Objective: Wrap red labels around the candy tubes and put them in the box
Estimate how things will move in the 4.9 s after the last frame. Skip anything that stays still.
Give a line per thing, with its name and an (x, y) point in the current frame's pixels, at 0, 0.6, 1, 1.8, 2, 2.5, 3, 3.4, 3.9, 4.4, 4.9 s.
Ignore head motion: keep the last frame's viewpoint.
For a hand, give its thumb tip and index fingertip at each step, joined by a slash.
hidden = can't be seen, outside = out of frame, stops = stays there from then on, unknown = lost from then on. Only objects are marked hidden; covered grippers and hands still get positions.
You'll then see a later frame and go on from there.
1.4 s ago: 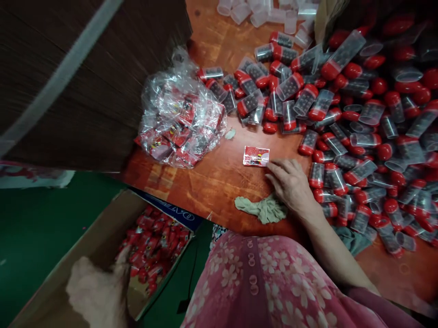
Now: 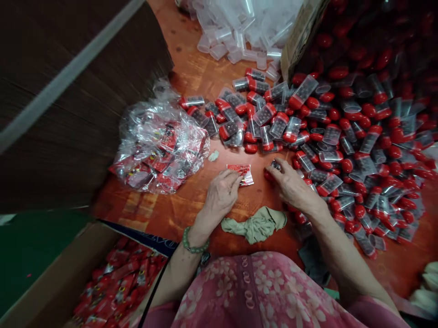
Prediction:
red-capped candy tube: (275, 169) (281, 176) (285, 204) (290, 229) (283, 233) (285, 230) (281, 245) (285, 245) (272, 240) (264, 229) (269, 214)
red label sleeve: (238, 171) (240, 185) (249, 197) (261, 230) (260, 233) (261, 233) (260, 241) (258, 241) (257, 242) (247, 230) (247, 207)
left hand: (242, 177)/(245, 179) (246, 190)/(247, 188) (250, 201)/(254, 200) (268, 232)/(267, 231) (268, 236)/(267, 234) (267, 236)/(267, 234) (269, 244)/(268, 243) (266, 246)/(266, 244) (264, 246)/(266, 243) (257, 233)/(258, 232) (257, 213)/(249, 191)
right hand: (279, 179)/(265, 168) (276, 181)/(271, 171) (284, 211)/(274, 195) (288, 234)/(275, 224) (284, 239)/(271, 228) (282, 238)/(269, 227) (277, 253)/(265, 244) (280, 254)/(275, 244) (269, 246)/(266, 243) (258, 241)/(260, 232) (261, 224)/(257, 205)

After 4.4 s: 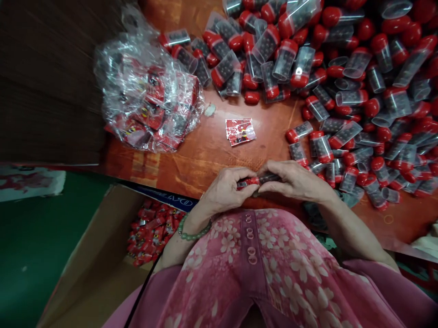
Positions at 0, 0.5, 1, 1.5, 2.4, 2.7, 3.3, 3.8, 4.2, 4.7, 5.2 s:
red-capped candy tube: (264, 179) (269, 163) (248, 157) (243, 152) (237, 151) (235, 149) (232, 152) (228, 148) (226, 146) (205, 171) hidden
red label sleeve: (248, 182) (246, 158) (230, 141) (220, 128) (209, 134) (208, 129) (204, 133) (208, 137) (218, 143) (199, 170) hidden
left hand: (257, 184)/(259, 184) (255, 160)/(249, 144) (244, 147)/(251, 152) (235, 141)/(245, 141) (237, 141)/(239, 143) (226, 137)/(234, 135) (226, 143)/(234, 141) (219, 137)/(233, 137) (229, 145)/(242, 150) (219, 171)/(225, 168) (126, 224)/(101, 219)
right hand: (258, 188)/(261, 182) (261, 172)/(257, 157) (255, 151)/(247, 150) (247, 161)/(241, 158) (241, 163)/(235, 160) (240, 159)/(234, 154) (236, 160)/(230, 157) (231, 158)/(229, 150) (229, 157)/(242, 155) (217, 185)/(226, 178) (251, 141)/(245, 138)

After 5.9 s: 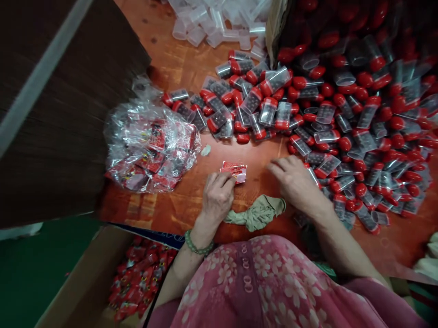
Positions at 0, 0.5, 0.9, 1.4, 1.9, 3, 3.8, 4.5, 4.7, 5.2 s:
red-capped candy tube: (282, 167) (281, 167) (271, 182) (264, 187) (256, 204) (257, 208) (236, 189) (227, 189) (227, 189) (225, 185)
red label sleeve: (233, 171) (234, 170) (235, 175) (241, 196) (239, 208) (245, 216) (212, 183) (204, 179) (203, 181) (206, 170)
left hand: (233, 181)/(237, 181) (233, 179)/(236, 180) (236, 180)/(236, 181) (241, 198)/(238, 202) (245, 209)/(241, 210) (252, 211)/(253, 213) (226, 184)/(230, 188) (220, 183)/(223, 180) (221, 185)/(226, 181) (211, 176)/(225, 171)
right hand: (275, 175)/(266, 169) (281, 170)/(274, 163) (272, 177)/(267, 168) (264, 191)/(262, 179) (256, 210)/(247, 202) (254, 216)/(245, 213) (230, 198)/(225, 182) (228, 200)/(223, 179) (228, 200)/(224, 186) (222, 196)/(228, 189)

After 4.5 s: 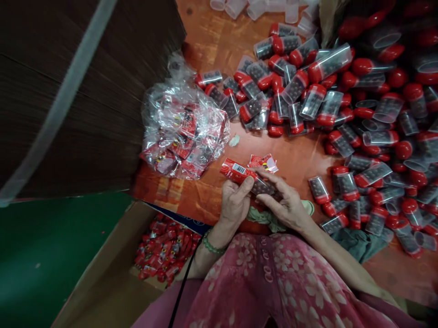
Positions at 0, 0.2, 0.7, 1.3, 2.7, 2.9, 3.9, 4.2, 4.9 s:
red label sleeve: (237, 172) (236, 174) (240, 163) (242, 170) hidden hidden hidden hidden hidden
red-capped candy tube: (319, 190) (319, 190) (319, 190) (319, 190) (319, 190) (319, 190) (315, 185) (319, 182) (307, 175)
left hand: (255, 178)/(255, 175) (257, 181)/(259, 177) (247, 170)/(257, 165) (250, 177)/(265, 175) unknown
right hand: (258, 197)/(255, 174) (258, 196)/(255, 181) (253, 191)/(258, 184) (251, 194)/(260, 187) (264, 196)/(262, 183) (271, 179)/(266, 170) (313, 192)/(317, 177) (308, 185)/(311, 184) (304, 182)/(301, 177)

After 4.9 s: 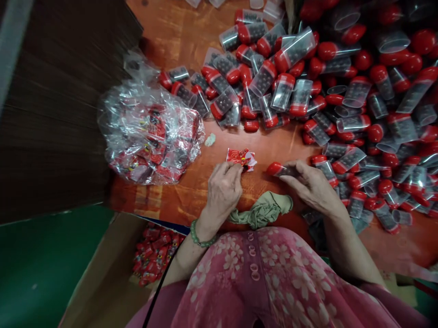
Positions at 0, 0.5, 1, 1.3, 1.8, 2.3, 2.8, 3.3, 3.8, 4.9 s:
red-capped candy tube: (283, 169) (272, 175) (268, 188) (279, 187) (264, 197) (264, 184) (257, 177) (249, 171) (243, 169) (240, 167)
red label sleeve: (240, 159) (245, 177) (250, 191) (251, 192) (252, 199) (241, 187) (231, 177) (222, 165) (220, 158) (225, 152)
left hand: (241, 169)/(245, 169) (250, 182)/(246, 182) (254, 194)/(249, 195) (254, 195)/(249, 194) (257, 200)/(252, 200) (253, 191)/(246, 178) (247, 183)/(252, 174) (234, 173)/(241, 177) (235, 165)/(239, 164) (230, 164)/(237, 170)
right hand: (281, 176)/(279, 171) (274, 182)/(270, 171) (273, 193)/(265, 188) (285, 193)/(276, 186) (272, 200)/(264, 201) (259, 191)/(257, 184) (255, 179)/(254, 173) (247, 173)/(247, 167) (238, 174)/(241, 165) (236, 175)/(239, 158)

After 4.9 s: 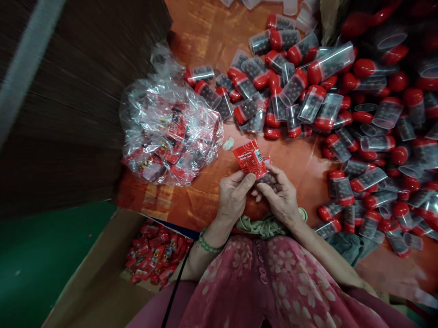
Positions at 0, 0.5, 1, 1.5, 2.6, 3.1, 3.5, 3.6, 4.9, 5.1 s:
red-capped candy tube: (265, 178) (265, 176) (267, 182) (267, 204) (272, 218) (177, 252) hidden hidden hidden hidden
red label sleeve: (250, 159) (247, 159) (244, 162) (249, 181) (263, 211) (167, 257) hidden hidden hidden hidden
red-capped candy tube: (328, 229) (328, 229) (328, 229) (328, 229) (328, 229) (328, 229) (327, 229) (327, 226) (330, 197) (325, 193)
left hand: (257, 174)/(259, 180) (258, 173)/(259, 175) (259, 177)/(256, 169) (269, 206)/(276, 191) (286, 229)/(290, 212) (194, 243)/(198, 238) (195, 276)/(188, 246) (223, 254)/(215, 222) (262, 172)/(262, 173) (262, 176)/(259, 178)
right hand: (258, 184)/(260, 166) (257, 182)/(258, 162) (261, 190)/(263, 174) (269, 213)/(270, 197) (275, 236)/(282, 222) (284, 259)/(286, 243) (316, 233)/(322, 219) (318, 230)/(320, 217) (327, 202)/(328, 189) (321, 201)/(322, 186)

